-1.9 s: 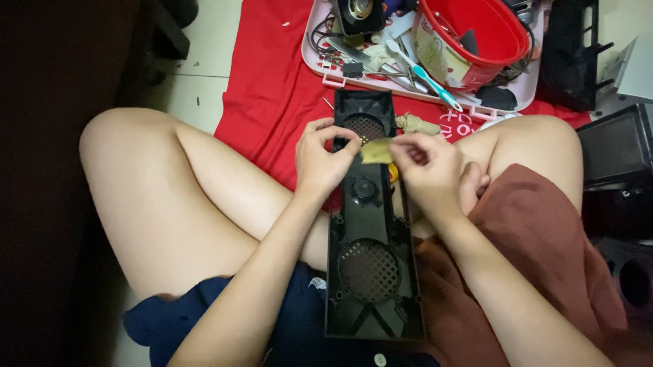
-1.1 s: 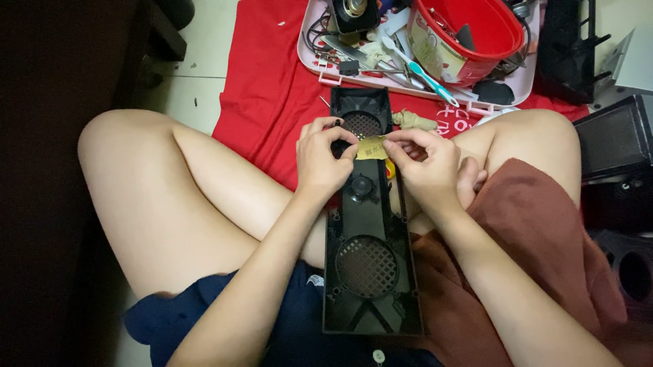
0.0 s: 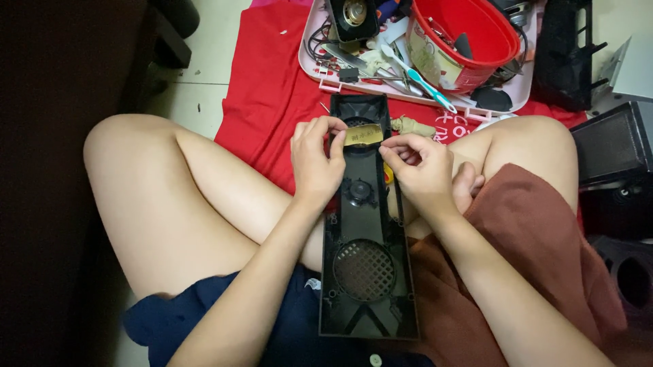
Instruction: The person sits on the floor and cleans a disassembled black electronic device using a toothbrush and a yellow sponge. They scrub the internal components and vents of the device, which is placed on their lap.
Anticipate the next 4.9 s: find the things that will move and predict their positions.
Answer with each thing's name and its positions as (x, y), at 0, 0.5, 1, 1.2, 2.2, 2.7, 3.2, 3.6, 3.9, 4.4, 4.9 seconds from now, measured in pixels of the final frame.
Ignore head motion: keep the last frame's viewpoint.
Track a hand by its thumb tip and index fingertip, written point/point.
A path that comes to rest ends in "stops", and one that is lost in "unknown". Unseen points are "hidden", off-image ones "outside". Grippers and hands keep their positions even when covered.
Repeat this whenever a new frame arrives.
small yellow abrasive piece: (363, 135) (368, 142) (373, 140) (374, 142) (368, 160) (373, 153) (378, 147) (377, 148) (367, 158) (366, 154) (390, 122)
left hand: (344, 134)/(346, 133) (348, 139)/(352, 137) (355, 149)/(355, 143) (356, 151)/(356, 144) (336, 139)/(339, 126) (330, 143)/(322, 132) (333, 141)/(330, 136) (336, 142)/(331, 138) (335, 142)/(331, 137) (340, 140)/(338, 134) (344, 132)/(340, 131)
right hand: (384, 153)/(385, 146) (383, 152)/(391, 146) (392, 145)/(394, 143) (393, 145)/(394, 142) (377, 160)/(385, 160) (385, 156)/(390, 154) (388, 150)/(394, 150) (388, 153)/(394, 154) (378, 162)/(383, 160) (378, 157)/(385, 154) (403, 128)/(411, 127)

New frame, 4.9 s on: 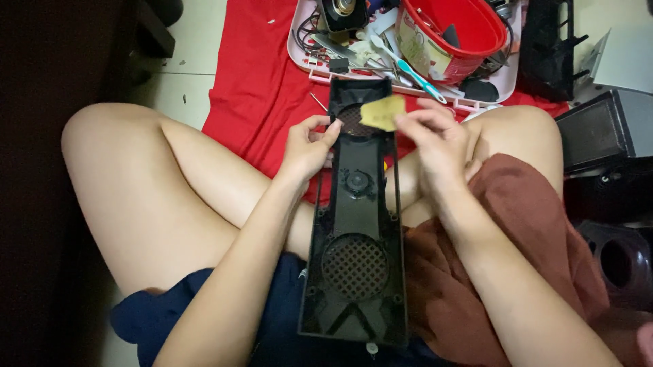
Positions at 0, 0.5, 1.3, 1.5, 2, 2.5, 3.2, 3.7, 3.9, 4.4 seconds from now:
black plastic speaker panel: (357, 204) (347, 236) stops
small yellow abrasive piece: (383, 113) (378, 126) (368, 139) (368, 141) (368, 139) (379, 123) (376, 126) (377, 123) (370, 133) (365, 128)
left hand: (336, 123)/(333, 123) (349, 152)/(348, 150) (351, 140)/(342, 148) (347, 131)/(344, 154) (336, 131)/(335, 154) (334, 131)/(339, 151) (335, 131)/(339, 151) (335, 130)/(339, 153) (336, 131)/(340, 152) (346, 123)/(344, 111)
right hand: (396, 118)/(404, 118) (394, 127)/(397, 118) (382, 138)/(386, 130) (382, 143)/(385, 135) (386, 144)/(384, 136) (391, 132)/(396, 127) (387, 135)/(392, 132) (392, 132)/(396, 130) (384, 139)/(387, 136) (376, 135)/(381, 130)

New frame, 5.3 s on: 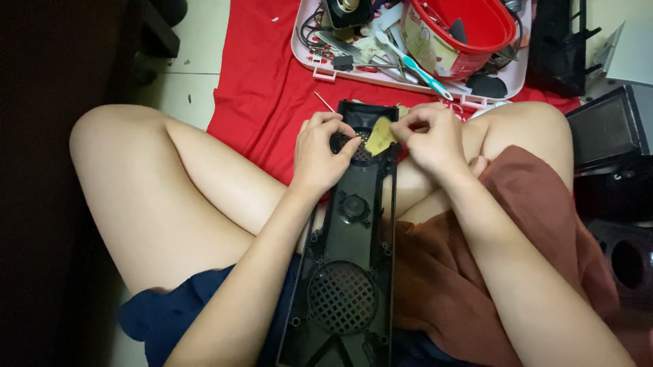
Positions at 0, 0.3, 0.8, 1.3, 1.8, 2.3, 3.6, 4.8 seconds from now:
small yellow abrasive piece: (381, 137) (373, 146) (373, 142) (381, 129) (368, 141) (387, 112) (359, 113) (348, 117)
left hand: (357, 143)/(352, 137) (358, 144)/(352, 138) (356, 145)/(352, 139) (351, 136)/(352, 137) (350, 120)/(350, 144) (360, 133)/(353, 149) (361, 145)/(354, 151) (356, 145)/(350, 151)
right hand: (394, 128)/(398, 127) (386, 138)/(390, 136) (384, 136)/(390, 133) (392, 130)/(398, 128) (377, 142)/(380, 134) (398, 106)/(399, 111) (369, 103)/(371, 100) (358, 109)/(361, 111)

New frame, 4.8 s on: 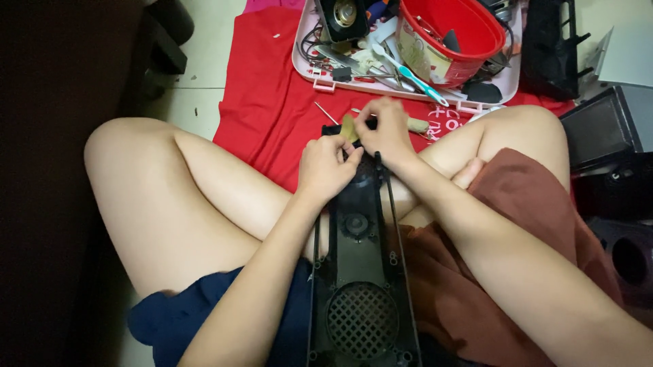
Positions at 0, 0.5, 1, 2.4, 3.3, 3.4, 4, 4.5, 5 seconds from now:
small yellow abrasive piece: (349, 128) (352, 126) (353, 120) (350, 133) (348, 126) (354, 115) (350, 121) (352, 116) (355, 112)
right hand: (358, 121)/(361, 123) (361, 119)/(367, 123) (366, 116)/(371, 120) (364, 125)/(364, 127) (364, 124)/(366, 127) (367, 114)/(373, 117) (363, 120)/(368, 121) (365, 116)/(371, 118) (368, 111)/(373, 113)

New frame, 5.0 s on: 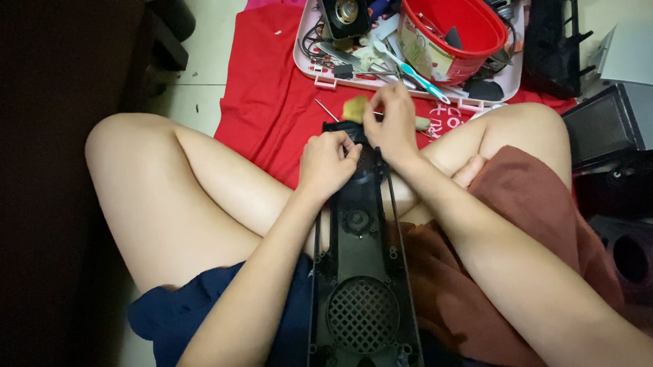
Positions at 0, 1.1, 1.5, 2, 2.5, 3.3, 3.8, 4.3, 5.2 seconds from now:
small yellow abrasive piece: (355, 109) (356, 101) (357, 100) (359, 103) (355, 106) (351, 111) (347, 119) (354, 108) (341, 98)
left hand: (355, 150)/(350, 158) (355, 151)/(350, 158) (355, 149)/(350, 157) (357, 150)/(351, 158) (356, 149)/(351, 156) (357, 150)/(352, 156) (356, 149)/(351, 155) (357, 150)/(352, 158) (331, 97)/(330, 92)
right hand: (368, 108)/(374, 110) (370, 101)/(374, 104) (369, 101)/(375, 105) (372, 104)/(376, 107) (368, 105)/(373, 110) (366, 109)/(370, 110) (362, 117)/(364, 119) (367, 108)/(372, 109) (357, 98)/(362, 94)

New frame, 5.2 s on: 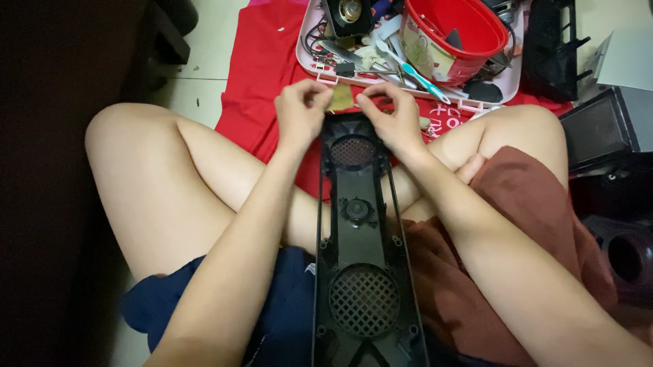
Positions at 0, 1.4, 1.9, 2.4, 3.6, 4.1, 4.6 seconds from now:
small yellow abrasive piece: (341, 98) (340, 112) (341, 108) (351, 95) (358, 106) (355, 110) (352, 105)
left hand: (331, 97)/(330, 92) (324, 109)/(329, 102) (325, 107)/(329, 101) (341, 94)/(343, 88) (333, 108)/(338, 102) stops
right hand: (356, 99)/(361, 95) (358, 111)/(369, 109) (359, 114)/(368, 111) (364, 98)/(366, 91) (368, 101)/(372, 100) (366, 105)/(369, 103) (362, 104)/(369, 102)

